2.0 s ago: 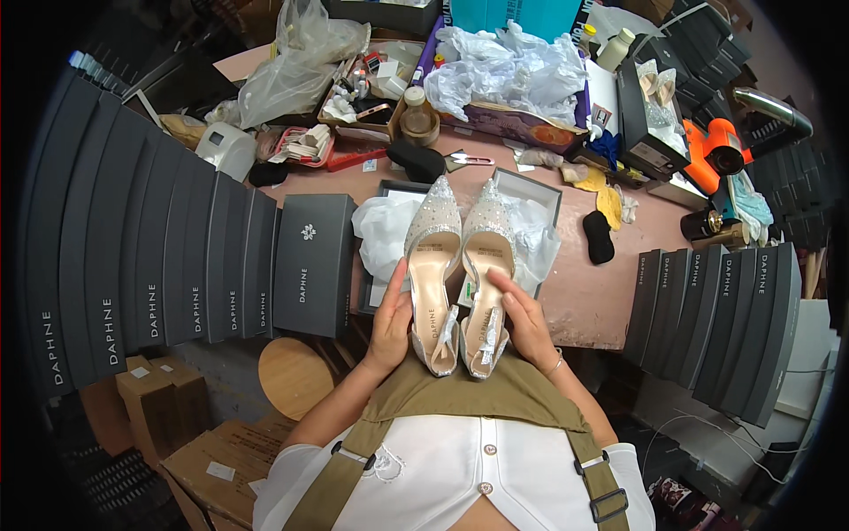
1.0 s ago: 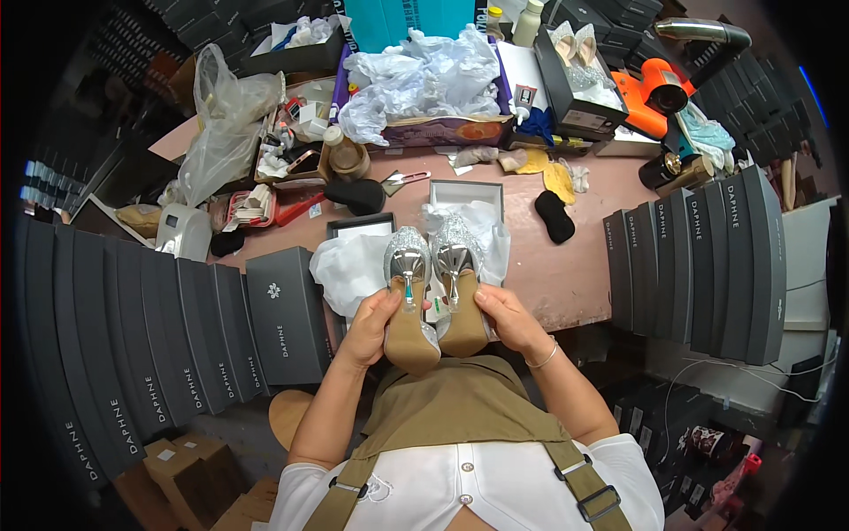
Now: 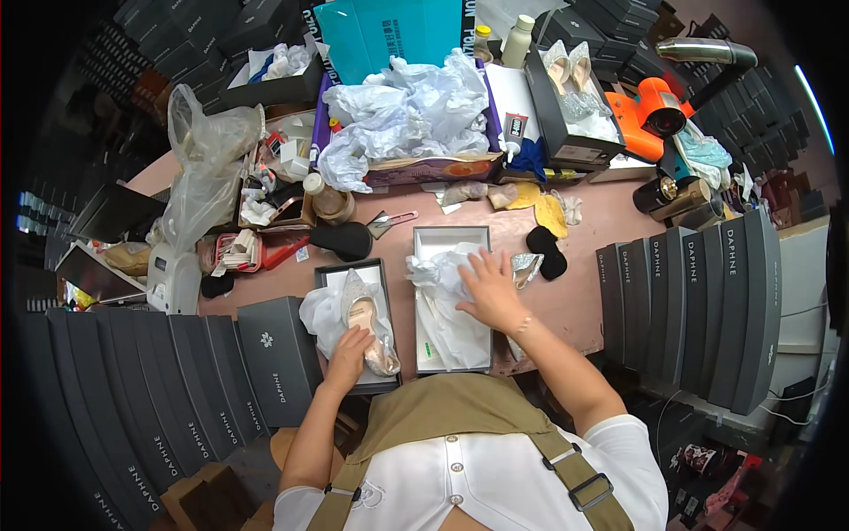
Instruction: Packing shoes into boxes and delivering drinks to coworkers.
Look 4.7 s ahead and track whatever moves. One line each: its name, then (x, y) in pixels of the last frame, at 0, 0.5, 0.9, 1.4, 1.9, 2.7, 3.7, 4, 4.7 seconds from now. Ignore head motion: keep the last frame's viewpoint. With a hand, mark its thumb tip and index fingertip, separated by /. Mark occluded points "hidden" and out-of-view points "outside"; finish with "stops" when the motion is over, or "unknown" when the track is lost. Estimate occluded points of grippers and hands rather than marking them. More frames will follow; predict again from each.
silver glitter high-heeled shoe: (365, 325) (384, 353) stops
translucent white wrapping sheet: (443, 276) (413, 300) (400, 321) (424, 321) (420, 286) (328, 281) (351, 320) (363, 332) (406, 311)
translucent white wrapping sheet: (443, 276) (414, 298) (400, 318) (435, 314) (451, 285) (518, 226) (461, 242) stops
left hand: (360, 348)/(371, 335) (394, 282)/(411, 273) (369, 288)/(373, 275) (399, 313)/(405, 308) (379, 298)/(386, 283) (275, 302)/(276, 292) (303, 307)/(293, 296) (289, 303)/(292, 289) (291, 308)/(288, 308)
right hand: (468, 297)/(470, 268) (469, 311)/(466, 299) (537, 324)/(531, 312) (463, 302)/(462, 313) (509, 253)/(499, 267) (528, 243)/(525, 247) (432, 363)/(421, 303) (450, 322)/(450, 313) (535, 280)/(536, 274)

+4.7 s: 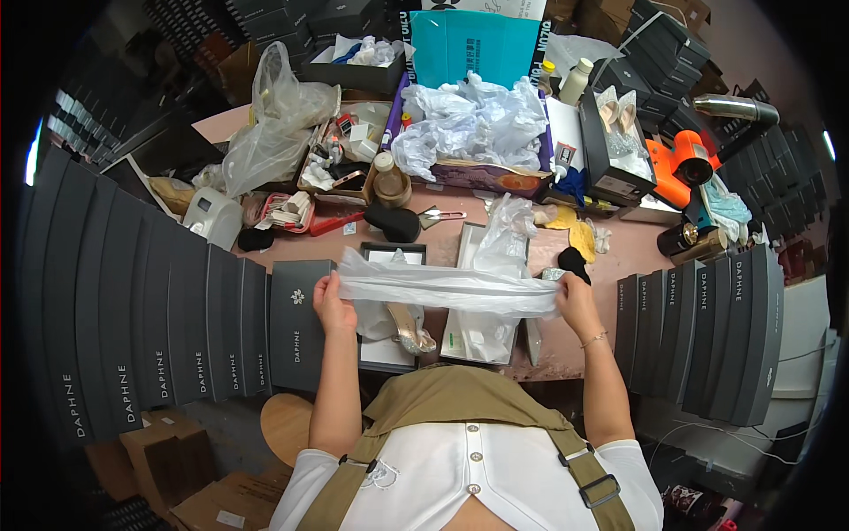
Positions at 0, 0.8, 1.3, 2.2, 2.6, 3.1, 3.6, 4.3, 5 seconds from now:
translucent white wrapping sheet: (448, 289) (483, 298) (484, 307) (459, 304) (455, 309) (439, 294) (483, 272) (462, 283) (436, 278)
left hand: (331, 273)/(327, 272) (426, 279)/(421, 276) (424, 276)/(420, 278) (373, 283)/(373, 278) (400, 284)/(398, 281) (368, 277)/(382, 265) (419, 282)/(411, 271) (433, 270)/(460, 276) (379, 261)/(390, 254)
right hand: (562, 291)/(564, 286) (563, 296)/(561, 291) (561, 295)/(562, 301) (559, 294)/(558, 290) (515, 287)/(516, 263) (471, 294)/(476, 293) (459, 304)/(461, 294) (463, 323)/(460, 315) (501, 308)/(503, 301)

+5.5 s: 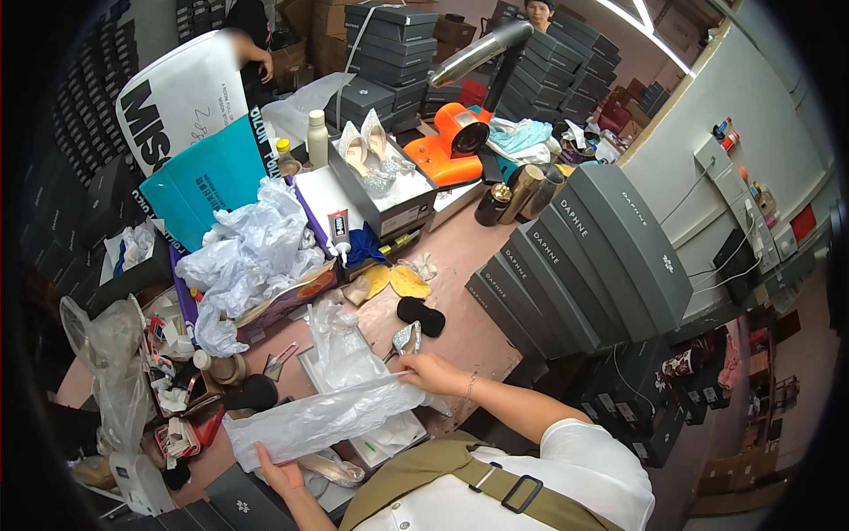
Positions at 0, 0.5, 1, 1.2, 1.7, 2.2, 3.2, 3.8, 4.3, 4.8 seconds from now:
silver glitter high-heeled shoe: (325, 466) (325, 466) (325, 466) (325, 466) (325, 466) (325, 466) (311, 469) outside (400, 515) (387, 516)
translucent white wrapping sheet: (325, 416) (335, 418) (317, 423) (322, 431) (319, 431) (317, 439) (337, 416) (328, 411) (363, 444) (353, 455)
left hand: (254, 446)/(258, 435) (260, 449)/(261, 442) (261, 442)/(260, 432) (257, 448)/(255, 438) (248, 442)/(251, 433) (230, 452)/(228, 440) (315, 461)/(318, 459) (306, 495)/(306, 471) (342, 459)/(359, 438) (350, 475)/(340, 450)
right hand: (403, 381)/(401, 373) (413, 366)/(417, 362) (343, 420)/(325, 390) (337, 428)/(325, 408) (333, 414)/(340, 408) (341, 429)/(342, 417) (357, 410)/(343, 401) (356, 409)/(331, 398) (384, 452)/(343, 446) (396, 457)/(367, 437)

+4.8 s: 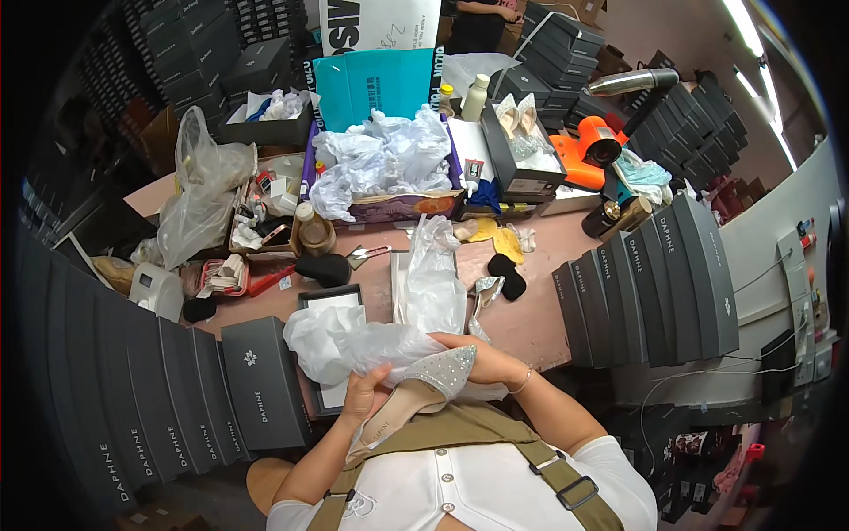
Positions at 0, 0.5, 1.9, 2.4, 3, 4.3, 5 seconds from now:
silver glitter high-heeled shoe: (414, 396) (410, 398) (411, 403) (387, 397) (389, 404) (398, 362) (403, 369)
translucent white wrapping sheet: (398, 348) (389, 344) (398, 348) (418, 343) (412, 362) (387, 333) (382, 323)
left hand: (385, 364)/(386, 342) (370, 360)/(377, 342) (415, 386)/(421, 363) (394, 353)/(390, 322) (395, 366)/(396, 336) (385, 344)/(369, 309) (387, 346)/(369, 312)
right hand: (438, 366)/(421, 337) (440, 364)/(426, 346) (482, 340)/(463, 335) (420, 379)/(410, 370) (432, 396)/(423, 372) (413, 373)/(407, 359) (397, 339)/(395, 307)

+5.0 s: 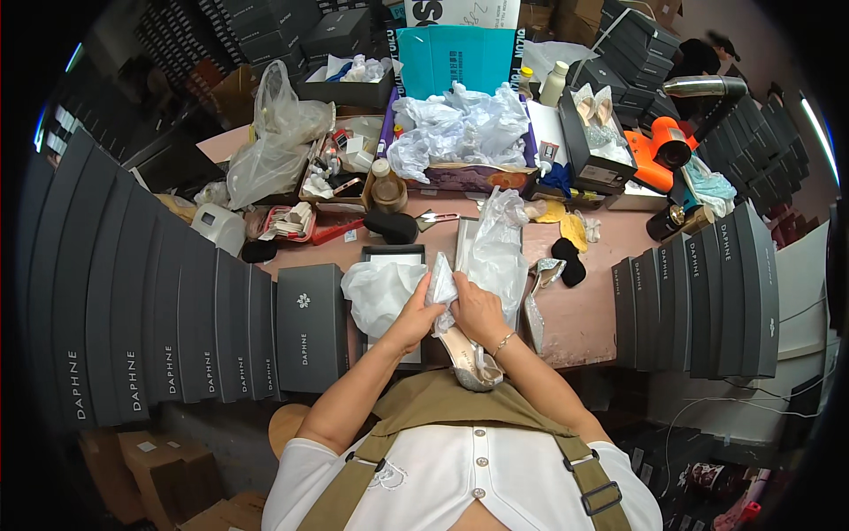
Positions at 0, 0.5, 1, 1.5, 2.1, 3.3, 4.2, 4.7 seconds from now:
silver glitter high-heeled shoe: (455, 332) (455, 314) (449, 318) (418, 306) (397, 275) stops
translucent white wrapping sheet: (442, 285) (445, 271) (440, 272) (412, 263) (388, 252) stops
translucent white wrapping sheet: (497, 252) (497, 252) (497, 252) (497, 252) (498, 247) (449, 327) (456, 321) (456, 322)
left hand: (443, 306)/(431, 272) (437, 301)/(421, 260) (432, 295)/(424, 266) (414, 277)/(405, 253) (477, 263)/(457, 253) (410, 324)/(406, 317) (369, 313)/(371, 306) (360, 307)/(364, 298)
right hand: (455, 302)/(458, 270) (460, 290)/(460, 264) (461, 299)/(461, 268) (451, 304)/(463, 265) (480, 287)/(481, 274) (508, 325)/(510, 315) (542, 321)/(548, 315) (529, 335)/(533, 314)

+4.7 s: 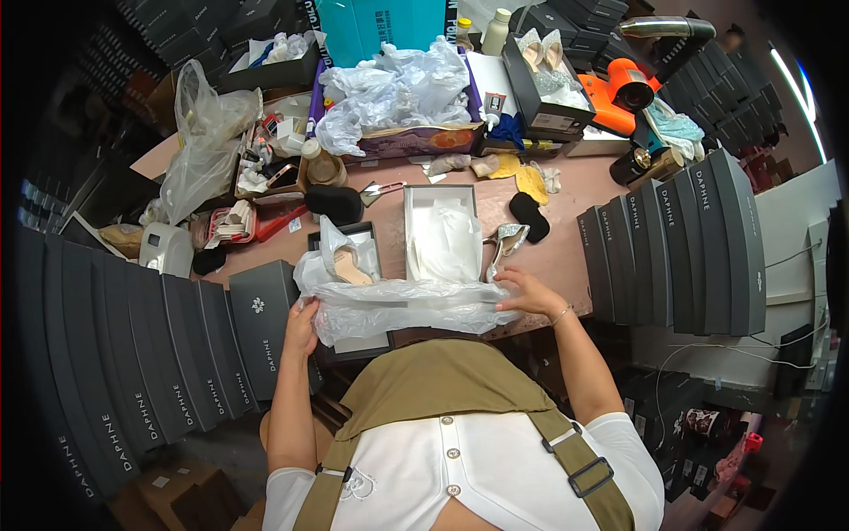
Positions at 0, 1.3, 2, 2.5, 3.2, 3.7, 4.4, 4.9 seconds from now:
silver glitter high-heeled shoe: (501, 252) (501, 252) (501, 252) (496, 262) (428, 252) (395, 295) (391, 367) (385, 381)
translucent white wrapping sheet: (411, 307) (391, 308) (413, 322) (582, 329) (495, 295) (462, 292) (395, 286) (383, 278)
left hand: (316, 301)/(318, 290) (314, 318)/(325, 281) (324, 305)/(354, 275) (499, 255)/(494, 226) (406, 250)/(405, 228) (354, 348)/(360, 318) (370, 301)/(424, 309) (387, 305)/(416, 302)
right hand: (497, 302)/(498, 278) (461, 318)/(456, 300) (443, 330)/(439, 312) (587, 358)/(587, 349) (485, 284)/(477, 265) (444, 254)/(428, 246) (419, 331)/(407, 327) (414, 350)/(399, 343)

